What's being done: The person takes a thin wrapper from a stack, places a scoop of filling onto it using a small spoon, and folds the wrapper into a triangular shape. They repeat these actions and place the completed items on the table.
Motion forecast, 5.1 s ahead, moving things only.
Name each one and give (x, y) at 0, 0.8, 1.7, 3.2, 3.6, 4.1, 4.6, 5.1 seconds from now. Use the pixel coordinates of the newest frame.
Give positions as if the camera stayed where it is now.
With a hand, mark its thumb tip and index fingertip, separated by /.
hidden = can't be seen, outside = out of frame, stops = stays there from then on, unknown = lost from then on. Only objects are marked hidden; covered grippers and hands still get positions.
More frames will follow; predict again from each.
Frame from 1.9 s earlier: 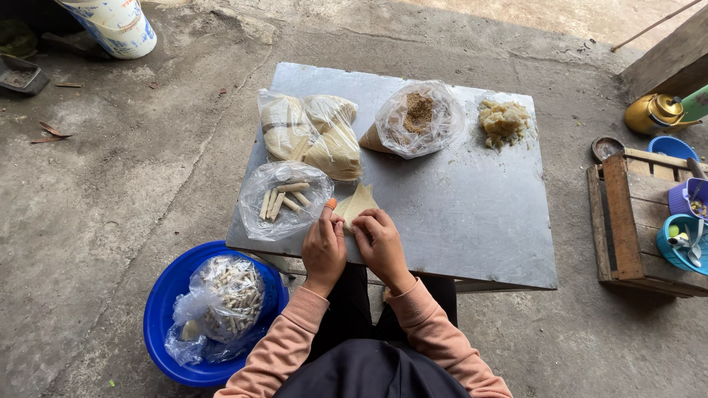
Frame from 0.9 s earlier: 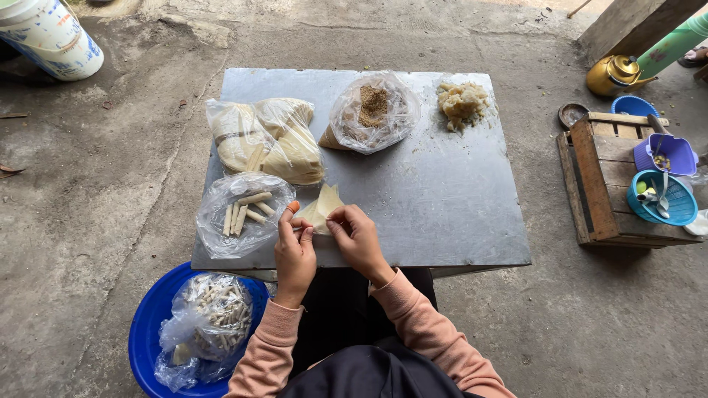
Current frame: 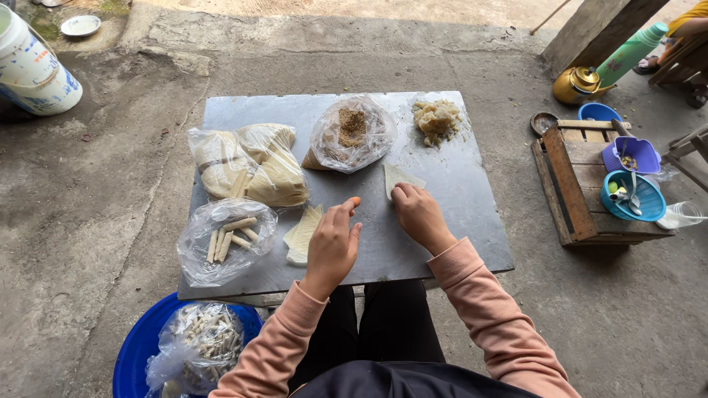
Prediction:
thin triangular wrapper: (399, 180) (399, 179) (401, 196) stops
left hand: (359, 226)/(355, 201) (407, 196)/(417, 181) (392, 204)/(385, 181) (390, 205)/(386, 182) (390, 204)/(386, 180) stops
right hand: (399, 202)/(395, 194) (456, 162)/(442, 140) (423, 180)/(398, 174) (426, 179)/(401, 164) (422, 179)/(402, 165) (428, 190)/(408, 178) (371, 136)/(371, 129) (375, 128)/(366, 128)

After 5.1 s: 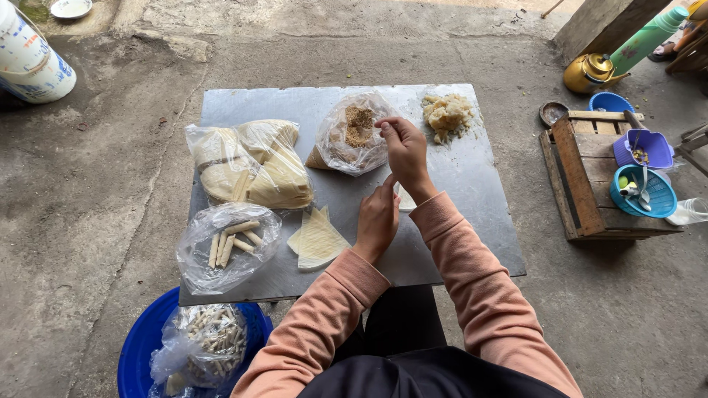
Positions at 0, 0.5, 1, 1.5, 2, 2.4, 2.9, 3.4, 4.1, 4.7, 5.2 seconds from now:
thin triangular wrapper: (405, 200) (405, 200) (405, 200) (405, 200) (405, 200) (405, 200) (405, 200) (418, 194) (413, 188) (409, 181) (408, 188)
small clear plastic spoon: (367, 126) (387, 127) (433, 174) (428, 193) (433, 196) (443, 183) (372, 130) stops
left hand: (397, 198)/(393, 173) (397, 199)/(388, 171) (396, 198)/(385, 170) (397, 200)/(388, 172) (386, 203)/(386, 174) (392, 203)/(386, 173) (400, 201)/(397, 175) (406, 202)/(404, 173) (409, 202)/(406, 175) (407, 200)/(410, 176) (405, 206)/(415, 187)
right hand: (384, 123)/(375, 123) (422, 125)/(411, 123) (467, 172)/(456, 170) (456, 188)/(446, 187) (465, 192)/(456, 191) (476, 177)/(464, 176) (383, 133)/(394, 103) (440, 204)/(442, 200) (418, 202)/(415, 198) (412, 192)/(409, 191) (414, 199)/(407, 192)

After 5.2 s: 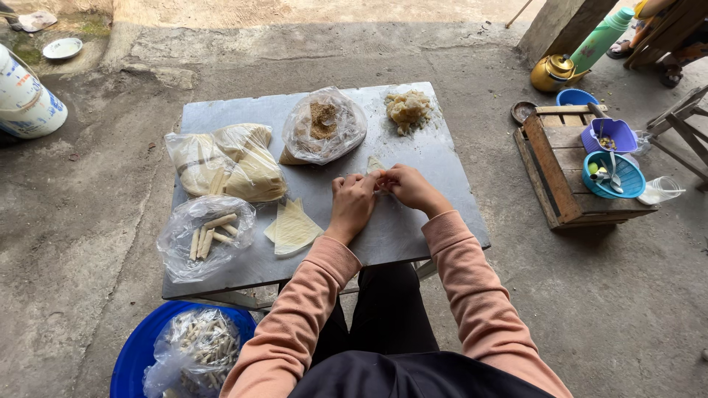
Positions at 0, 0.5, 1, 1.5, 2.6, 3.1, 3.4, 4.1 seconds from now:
left hand: (376, 190)/(382, 170) (374, 183)/(364, 165) (375, 183)/(366, 158) (376, 177)/(378, 159) (374, 170)/(368, 151) (378, 172)/(376, 158) (374, 165)/(369, 155) (378, 171)/(376, 158)
right hand: (385, 185)/(379, 179) (378, 193)/(378, 184) (382, 181)/(383, 178) (387, 181)/(386, 176) (384, 171)/(385, 168) (384, 174)/(385, 170) (381, 166)/(384, 163) (382, 173)/(384, 169)

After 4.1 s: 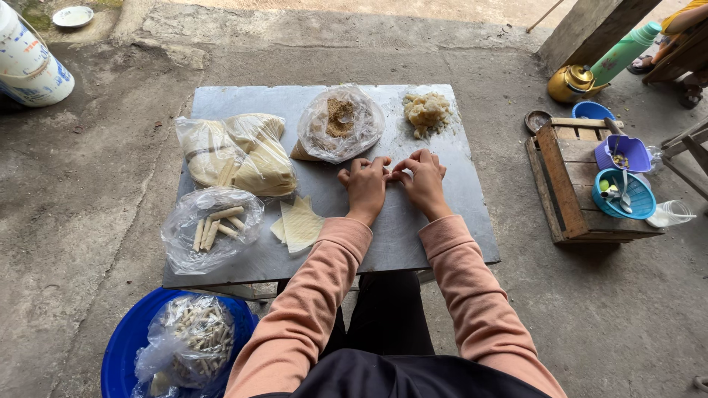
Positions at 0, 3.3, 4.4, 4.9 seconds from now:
small clear plastic bag of wrappers: (159, 385) (201, 289) hidden (255, 159)
left hand: (389, 174)/(389, 161) (167, 293)/(141, 314) unknown
right hand: (394, 177)/(396, 173) (580, 249)/(568, 245) (341, 275)/(354, 263) (349, 294)/(358, 281)

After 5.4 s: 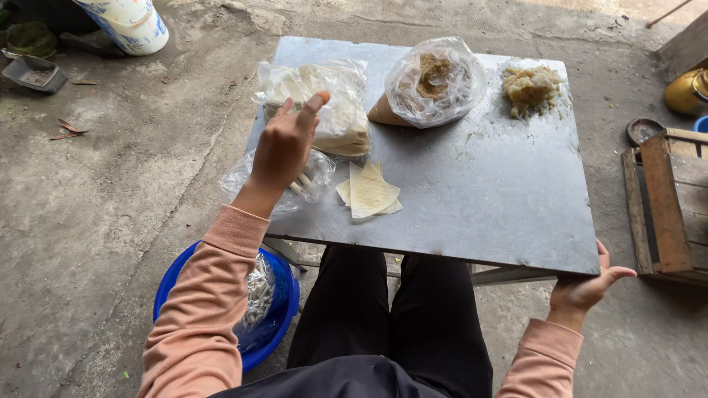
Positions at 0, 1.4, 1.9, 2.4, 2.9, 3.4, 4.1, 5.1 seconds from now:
thin triangular wrapper: (370, 191) (370, 191) (370, 191) (370, 191) (370, 191) (341, 137) (457, 156) (454, 167)
metal-topped table: (420, 155) (403, 144) (403, 147) (391, 143) (390, 149) stops
left hand: (317, 120)/(324, 95) (188, 183)/(230, 173) (193, 194)/(227, 180) (187, 195)/(223, 184) (170, 206)/(150, 202) (339, 197)/(330, 166) (440, 172)/(444, 133) (442, 173)/(446, 143)
right hand: (633, 275)/(594, 241) (597, 267)/(567, 239) (598, 264)/(569, 239) (598, 275)/(569, 247) (579, 228)/(588, 231) (369, 196)/(362, 176) (485, 152)/(478, 135) (482, 154)/(458, 143)

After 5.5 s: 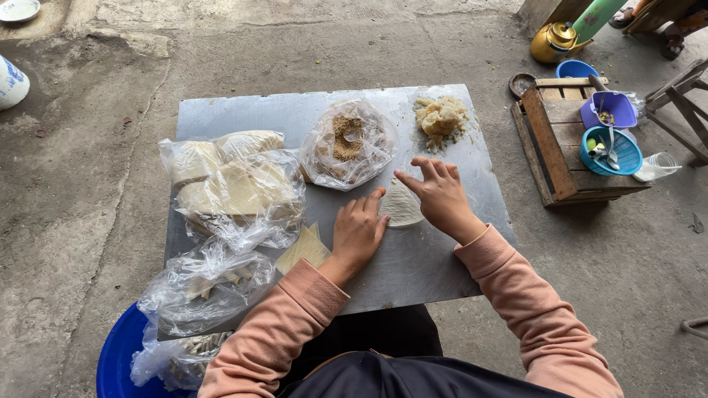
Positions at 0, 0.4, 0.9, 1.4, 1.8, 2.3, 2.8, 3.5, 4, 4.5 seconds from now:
small clear plastic spoon: (360, 138) (360, 138) (360, 138) (352, 121) (352, 121) (377, 132) (418, 199) (427, 158) (366, 131) (425, 193)
right hand: (426, 186)/(398, 174) (425, 191)/(393, 178) (393, 162)/(395, 139) (359, 127)/(356, 117) (369, 127)/(362, 122) (415, 124)/(403, 124) (452, 191)/(441, 191) (469, 163)/(456, 161) (394, 126)/(383, 128) (463, 188)/(451, 187)

